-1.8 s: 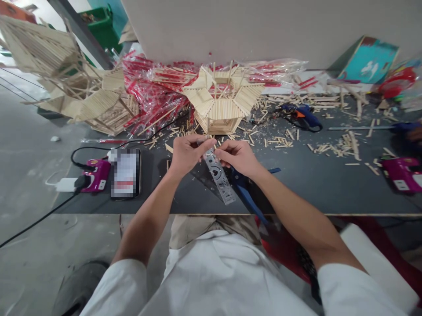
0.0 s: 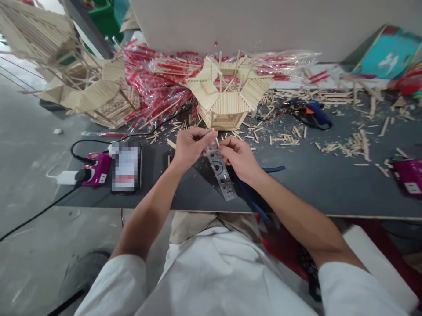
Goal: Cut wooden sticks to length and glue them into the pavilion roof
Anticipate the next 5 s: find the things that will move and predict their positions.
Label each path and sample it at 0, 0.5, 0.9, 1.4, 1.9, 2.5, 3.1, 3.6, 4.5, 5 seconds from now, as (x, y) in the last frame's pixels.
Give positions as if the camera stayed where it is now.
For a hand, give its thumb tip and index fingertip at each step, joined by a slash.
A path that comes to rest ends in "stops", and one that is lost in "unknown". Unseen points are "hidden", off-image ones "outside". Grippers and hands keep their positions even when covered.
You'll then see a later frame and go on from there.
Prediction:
clear plastic stencil ruler: (221, 172) (223, 172) (223, 172) (224, 173) (223, 173) (224, 172) (218, 183) stops
long wooden stick: (218, 144) (219, 145) (219, 144) (220, 144) (219, 144) (220, 144) (220, 151) (221, 151) (234, 150) (230, 150)
blue ratchet cutter: (251, 191) (251, 191) (251, 191) (251, 191) (251, 191) (251, 191) (251, 191) (251, 191) (251, 191) (260, 167)
left hand: (220, 133)/(213, 142) (220, 133)/(213, 143) (219, 133)/(213, 144) (221, 133)/(214, 143) (219, 134)/(214, 143) (220, 133)/(214, 143) (215, 136)/(216, 126) (213, 144)/(222, 145) (223, 144)/(227, 140) (223, 144)/(226, 139)
right hand: (217, 149)/(222, 150) (217, 147)/(225, 151) (216, 147)/(225, 150) (215, 146)/(225, 150) (217, 147)/(225, 150) (219, 147)/(226, 149) (230, 146)/(234, 146) (228, 149)/(232, 149) (248, 203)/(255, 162) (258, 178)/(253, 178)

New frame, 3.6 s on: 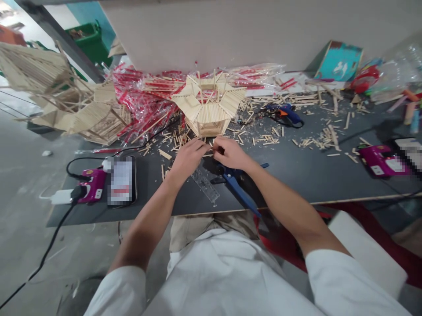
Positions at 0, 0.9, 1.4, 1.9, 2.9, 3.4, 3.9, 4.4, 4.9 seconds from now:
long wooden stick: (209, 155) (220, 154) stops
blue ratchet cutter: (238, 184) (238, 184) (237, 165) (230, 156) (221, 156) (217, 155) (221, 154) stops
left hand: (201, 150)/(210, 150) (210, 149)/(213, 145) (210, 149)/(212, 144) (211, 151)/(214, 147) stops
right hand: (215, 153)/(219, 153) (240, 201)/(241, 163) (244, 176)/(241, 178) (232, 168)/(236, 176) (226, 168)/(224, 169) (228, 168)/(223, 163) (232, 168)/(226, 165) (228, 172)/(226, 162) (232, 172)/(227, 163)

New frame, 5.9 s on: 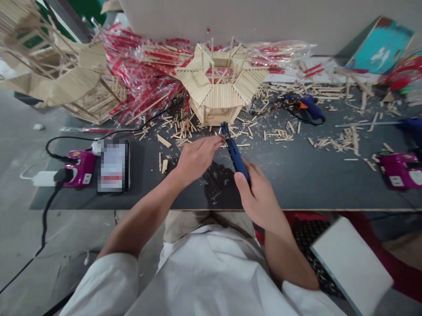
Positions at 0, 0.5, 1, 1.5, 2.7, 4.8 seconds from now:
long wooden stick: (224, 147) (225, 147) (225, 146) (225, 146) (223, 146) (223, 136)
blue ratchet cutter: (236, 154) (237, 154) (237, 156) (237, 154) (234, 151) (270, 148)
left hand: (220, 143)/(223, 140) (220, 144)/(224, 141) (219, 143)/(224, 140) (220, 143)/(223, 141) (215, 141)/(219, 138) (222, 48)/(222, 54)
right hand: (237, 172)/(234, 158) (239, 173)/(234, 159) (236, 174)/(236, 157) (240, 172)/(235, 158) (236, 164)/(235, 175) (284, 42)/(270, 47)

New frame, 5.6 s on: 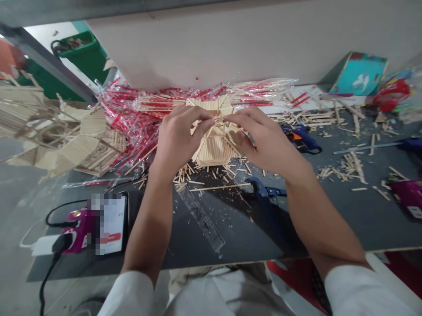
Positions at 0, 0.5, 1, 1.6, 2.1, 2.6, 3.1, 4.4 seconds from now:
blue hot glue gun: (303, 137) (303, 137) (299, 134) (293, 130) (293, 130) (310, 107) (292, 86) (219, 167)
short cut wooden stick piece: (218, 118) (218, 122) (219, 123) (217, 124) (219, 122) (223, 131) (214, 115) hidden
left hand: (212, 121)/(212, 122) (212, 123)/(215, 123) (213, 125)/(215, 126) (216, 127)/(216, 117) (214, 125)/(216, 117) (221, 134)/(219, 132) (218, 110)/(203, 117) (228, 173)/(215, 161)
right hand: (241, 135)/(218, 120) (291, 120)/(303, 116) unknown

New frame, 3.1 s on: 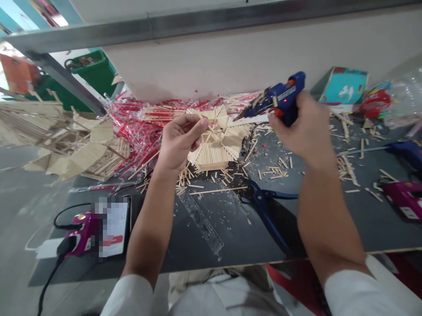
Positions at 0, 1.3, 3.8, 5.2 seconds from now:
blue hot glue gun: (278, 98) (217, 171) (240, 176) (233, 192)
translucent glue stick: hidden hidden (323, 104) (244, 112)
left hand: (212, 120)/(200, 126) (223, 173)/(212, 163) (229, 176)/(219, 164) (238, 176)/(221, 172)
right hand: (272, 117)/(279, 108) (223, 176)/(223, 173) (271, 133)/(269, 132) (219, 150)/(228, 150)

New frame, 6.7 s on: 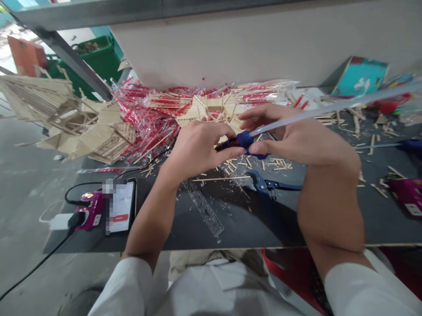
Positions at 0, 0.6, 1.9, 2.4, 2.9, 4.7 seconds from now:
blue hot glue gun: (245, 142) (245, 149) (248, 149) (260, 116) hidden (273, 93)
translucent glue stick: (330, 109) (311, 84) (331, 94) (361, 48) hidden (356, 49)
left hand: (243, 149)/(234, 142) (244, 151)/(228, 149) (244, 154)/(233, 149) (199, 111)/(208, 121) (213, 125)/(212, 127) (219, 126)/(217, 103)
right hand: (248, 150)/(243, 119) (243, 125)/(263, 112) (247, 167)/(248, 156) (263, 133)/(261, 126) unknown

